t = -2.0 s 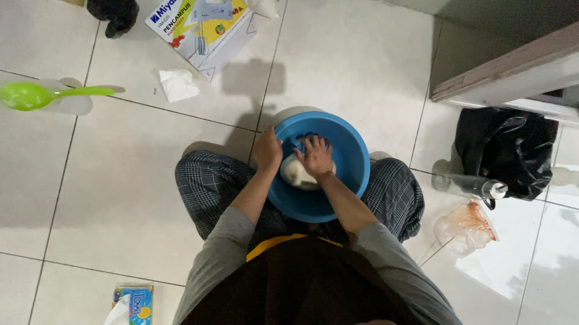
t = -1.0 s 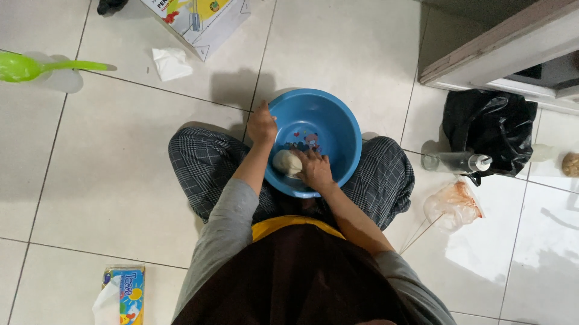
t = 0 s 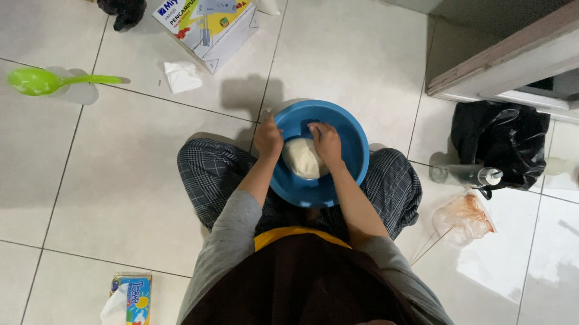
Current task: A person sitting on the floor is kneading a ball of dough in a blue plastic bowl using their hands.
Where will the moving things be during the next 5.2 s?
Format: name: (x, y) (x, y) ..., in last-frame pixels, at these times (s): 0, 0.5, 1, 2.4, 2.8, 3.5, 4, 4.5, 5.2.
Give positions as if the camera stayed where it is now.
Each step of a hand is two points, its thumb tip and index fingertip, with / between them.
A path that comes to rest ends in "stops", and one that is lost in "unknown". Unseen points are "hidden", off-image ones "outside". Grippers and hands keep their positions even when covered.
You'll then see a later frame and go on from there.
ball of white dough: (305, 158) (300, 169) (300, 164) (298, 169) (296, 158) (290, 175) (295, 164) (298, 163) (317, 170)
right hand: (311, 127)/(309, 125) (293, 165)/(294, 156) (288, 157)/(298, 144) (287, 160)/(297, 158) (298, 127)/(300, 127) (290, 182)/(298, 170) (291, 142)/(299, 136) (287, 124)/(289, 134) (305, 179)/(317, 176)

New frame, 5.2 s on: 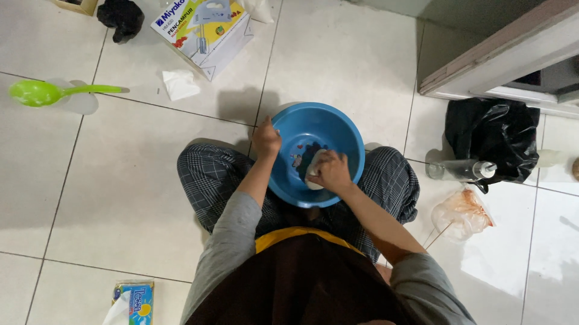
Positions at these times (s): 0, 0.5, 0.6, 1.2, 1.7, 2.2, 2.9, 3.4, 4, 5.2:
ball of white dough: (319, 170) (323, 168) (322, 166) (309, 160) (307, 153) (311, 153) (306, 177) (313, 176) (308, 160) (311, 154)
right hand: (307, 179)/(319, 175) (330, 173)/(334, 171) (330, 169)/(332, 171) (300, 156)/(306, 148) (297, 142)/(301, 137) (331, 131)/(331, 129) (310, 180)/(315, 178) (316, 187)/(319, 182) (310, 151)/(310, 147) (335, 135)/(339, 141)

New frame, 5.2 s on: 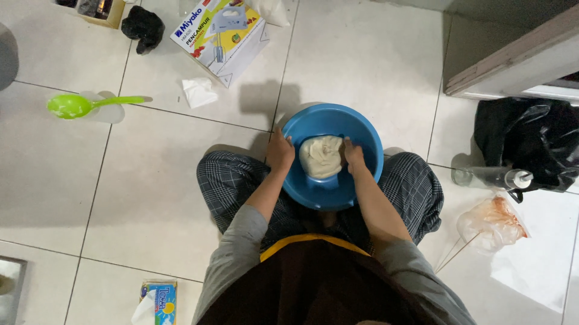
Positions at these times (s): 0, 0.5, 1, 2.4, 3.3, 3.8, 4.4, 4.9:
ball of white dough: (322, 156) (311, 160) (309, 182) (312, 156) (320, 179) (331, 174) (319, 155) (320, 157)
left hand: (289, 136)/(277, 130) (285, 129)/(277, 132) (290, 125)/(280, 129) (291, 125)/(280, 129) (291, 122)/(281, 125) (292, 123)/(281, 125) (293, 125)/(280, 128) (289, 135)/(278, 123)
right hand: (346, 137)/(351, 143) (302, 129)/(312, 134) (306, 170)/(311, 178) (303, 143)/(311, 136) (312, 188)/(319, 183) (339, 180)/(342, 183) (312, 137)/(313, 135) (313, 152)/(312, 143)

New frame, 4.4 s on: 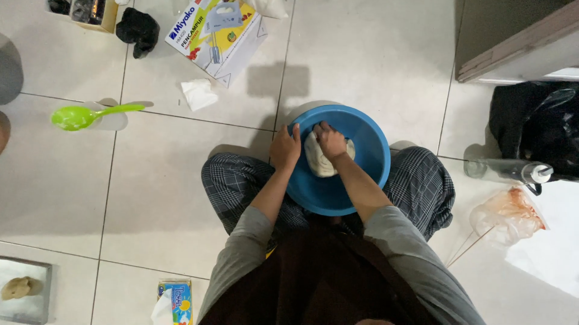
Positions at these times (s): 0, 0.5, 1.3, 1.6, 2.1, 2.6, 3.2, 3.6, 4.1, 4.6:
ball of white dough: (327, 153) (327, 157) (326, 179) (343, 175) (334, 164) (326, 152) (330, 152) (325, 148) (317, 173) (319, 175)
right hand: (319, 135)/(319, 132) (320, 153)/(318, 142) (312, 172)/(323, 168) (352, 188)/(351, 174) (342, 151)/(341, 148) (325, 128)/(322, 125) (352, 145)/(358, 141) (342, 119)/(350, 130) (308, 162)/(309, 160) (298, 178)/(301, 167)

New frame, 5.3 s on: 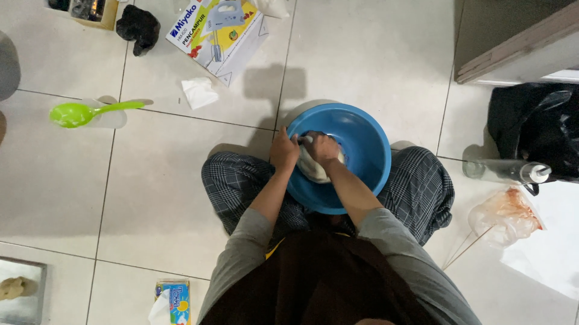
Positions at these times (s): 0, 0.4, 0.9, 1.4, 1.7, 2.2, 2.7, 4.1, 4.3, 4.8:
ball of white dough: (318, 160) (322, 172) (338, 183) (334, 174) (332, 168) (327, 159) (341, 156) (327, 158) (326, 152) (325, 171)
right hand: (310, 137)/(311, 145) (310, 159)/(307, 156) (323, 178)/(338, 173) (315, 177)/(319, 174) (311, 169)/(313, 164) (305, 143)/(318, 147) (371, 132)/(359, 143) (304, 150)/(317, 139) (305, 138)/(317, 132) (329, 176)/(328, 156)

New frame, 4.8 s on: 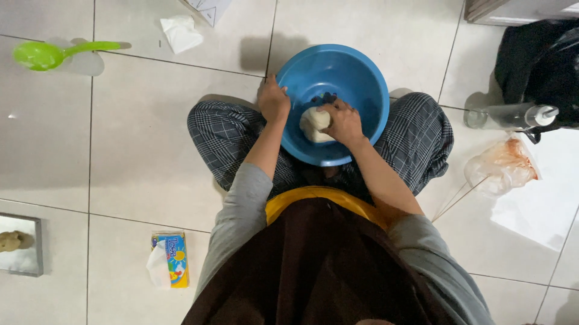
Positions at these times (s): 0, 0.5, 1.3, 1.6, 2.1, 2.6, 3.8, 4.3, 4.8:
ball of white dough: (318, 125) (328, 99) (319, 125) (323, 135) (324, 122) (323, 123) (323, 118) (326, 134) (323, 119)
left hand: (284, 84)/(270, 73) (283, 84)/(270, 74) (283, 87)/(270, 77) (290, 73)/(278, 84) (286, 74)/(284, 89) (290, 89)/(278, 79) stops
right hand: (322, 130)/(321, 108) (327, 120)/(325, 107) (311, 111)/(320, 106) (305, 136)/(323, 127) (301, 106)/(312, 102) (305, 104)/(318, 97) (321, 85)/(331, 99) (299, 136)/(305, 126) (298, 108)/(306, 101)

